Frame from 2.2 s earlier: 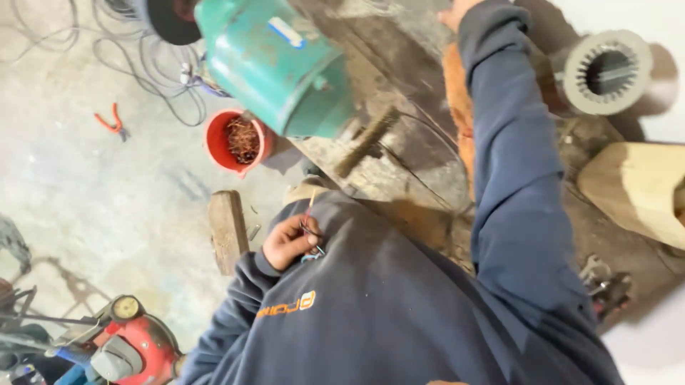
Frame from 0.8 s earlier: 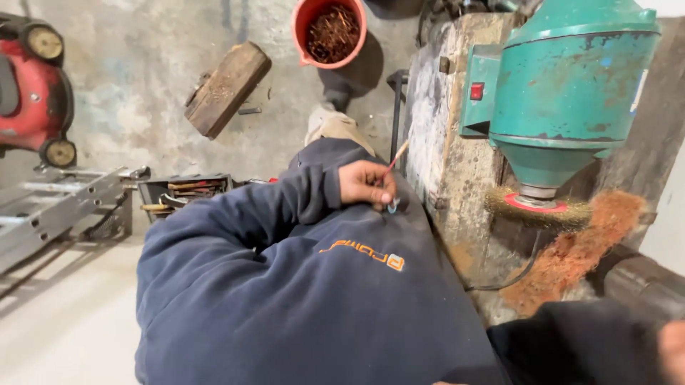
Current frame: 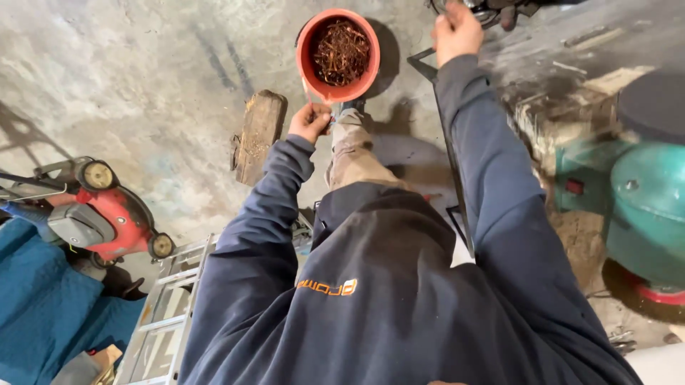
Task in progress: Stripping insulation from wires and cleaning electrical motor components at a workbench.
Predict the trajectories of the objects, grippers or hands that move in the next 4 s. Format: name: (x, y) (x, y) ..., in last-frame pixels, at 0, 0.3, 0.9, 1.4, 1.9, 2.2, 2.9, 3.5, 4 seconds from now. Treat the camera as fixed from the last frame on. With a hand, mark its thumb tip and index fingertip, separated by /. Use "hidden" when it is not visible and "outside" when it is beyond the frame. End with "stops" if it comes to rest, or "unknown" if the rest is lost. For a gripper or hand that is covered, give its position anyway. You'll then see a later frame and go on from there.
short wire scrap with connector: (319, 110) (337, 98) (374, 72) (341, 80) outside hidden hidden hidden hidden
left hand: (327, 113)/(328, 109) (338, 103)/(340, 100) (377, 66)/(373, 60) (352, 96)/(352, 93) outside outside (294, 63)/(295, 52) (299, 46)/(307, 38) (392, 194)/(402, 190)
right hand: (438, 19)/(441, 6) (415, 122)/(420, 113) (445, 201)/(443, 196) (441, 197)/(441, 193) (402, 175)/(403, 168) (385, 177)/(390, 172) (359, 144)/(365, 138) (340, 147)/(345, 141) (431, 224)/(440, 220)

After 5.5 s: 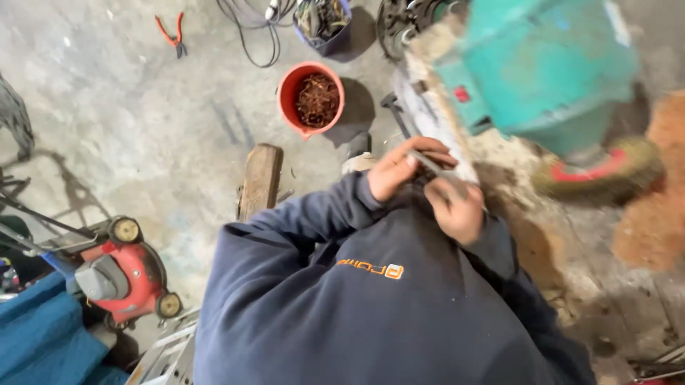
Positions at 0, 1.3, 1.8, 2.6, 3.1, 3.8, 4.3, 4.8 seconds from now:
orange-bristled broom head: (658, 192) (658, 192) (658, 192) (658, 192) (505, 142) (512, 197) (525, 200) (537, 202)
left hand: (416, 166)/(439, 145) outside (378, 134)/(380, 131) (313, 125)/(317, 119) (320, 119)/(322, 114) (320, 103)/(323, 103) (312, 122)/(314, 119) (301, 138)/(295, 143)
right hand: (436, 193)/(439, 191) (434, 181)/(440, 178) (425, 201)/(432, 198) (500, 152)/(526, 150) (470, 136)/(480, 137) (457, 203)/(487, 207) (468, 169)/(500, 157) (406, 150)/(423, 115)

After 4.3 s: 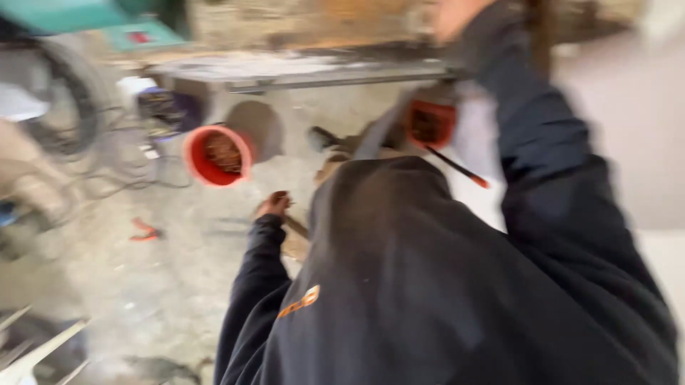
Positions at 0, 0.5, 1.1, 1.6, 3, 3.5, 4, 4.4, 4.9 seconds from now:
orange-bristled broom head: (408, 14) outside (284, 131) (298, 37) (314, 15) stops
left hand: (288, 195)/(288, 190) (301, 211)/(305, 216) (299, 167)/(299, 139) (325, 69)/(292, 37) outside (401, 81)/(407, 68) (391, 74)/(410, 77) (392, 64)/(414, 53) (418, 65)/(417, 47)
right hand: (369, 60)/(364, 13) (317, 138)/(281, 108) (321, 145)/(294, 109) (396, 90)/(386, 66) outside unknown

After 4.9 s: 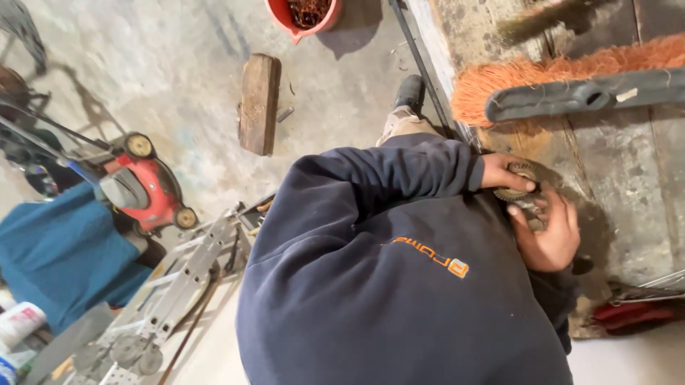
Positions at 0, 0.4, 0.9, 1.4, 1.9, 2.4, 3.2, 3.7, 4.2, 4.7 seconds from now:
round brass impeller: (518, 182) (510, 191) (509, 208) (520, 217) (524, 221) (523, 220) (520, 221) (506, 201) (508, 208) (523, 211)
handful of small metal nuts: hidden hidden hidden (555, 179) (542, 183) (527, 178) (553, 190) hidden hidden hidden
left hand: (530, 188)/(542, 180) (527, 183)/(530, 178) (483, 161)/(488, 164) (551, 178)/(565, 177) (555, 151)/(559, 178) (533, 167)/(539, 174) (553, 137)/(585, 178) (543, 177)/(547, 208) (529, 203)/(546, 207) (560, 191)/(553, 212)
right hand: (512, 209)/(546, 186) (488, 207)/(536, 164) (489, 216)/(552, 197) (511, 222)/(582, 227) (516, 225)/(584, 230) (512, 225)/(581, 227) (511, 223)/(583, 225) (505, 217)/(575, 211) (516, 234)/(564, 227) (533, 239)/(594, 235)

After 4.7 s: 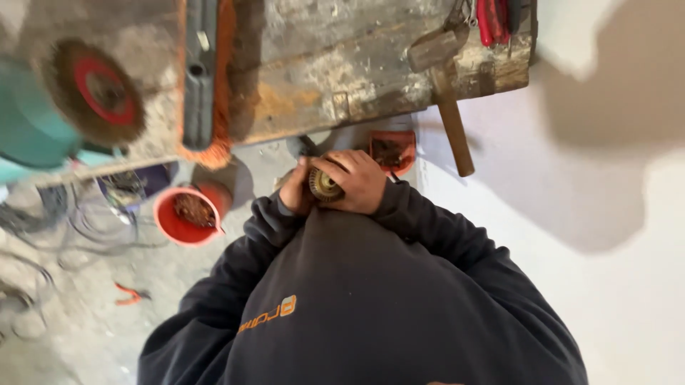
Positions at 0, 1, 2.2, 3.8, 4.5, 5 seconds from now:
orange-bristled broom head: (202, 73) (202, 73) (202, 73) (202, 73) (323, 56) (224, 56)
round brass impeller: (325, 182) outside outside hidden hidden hidden
left hand: (300, 158)/(331, 158) (364, 79)/(369, 63) outside (344, 139)/(349, 105) (312, 102)/(292, 61) (239, 62)/(213, 24)
right hand: (320, 202)/(312, 160) outside outside (476, 26)/(459, 17) outside (392, 67)/(397, 28)

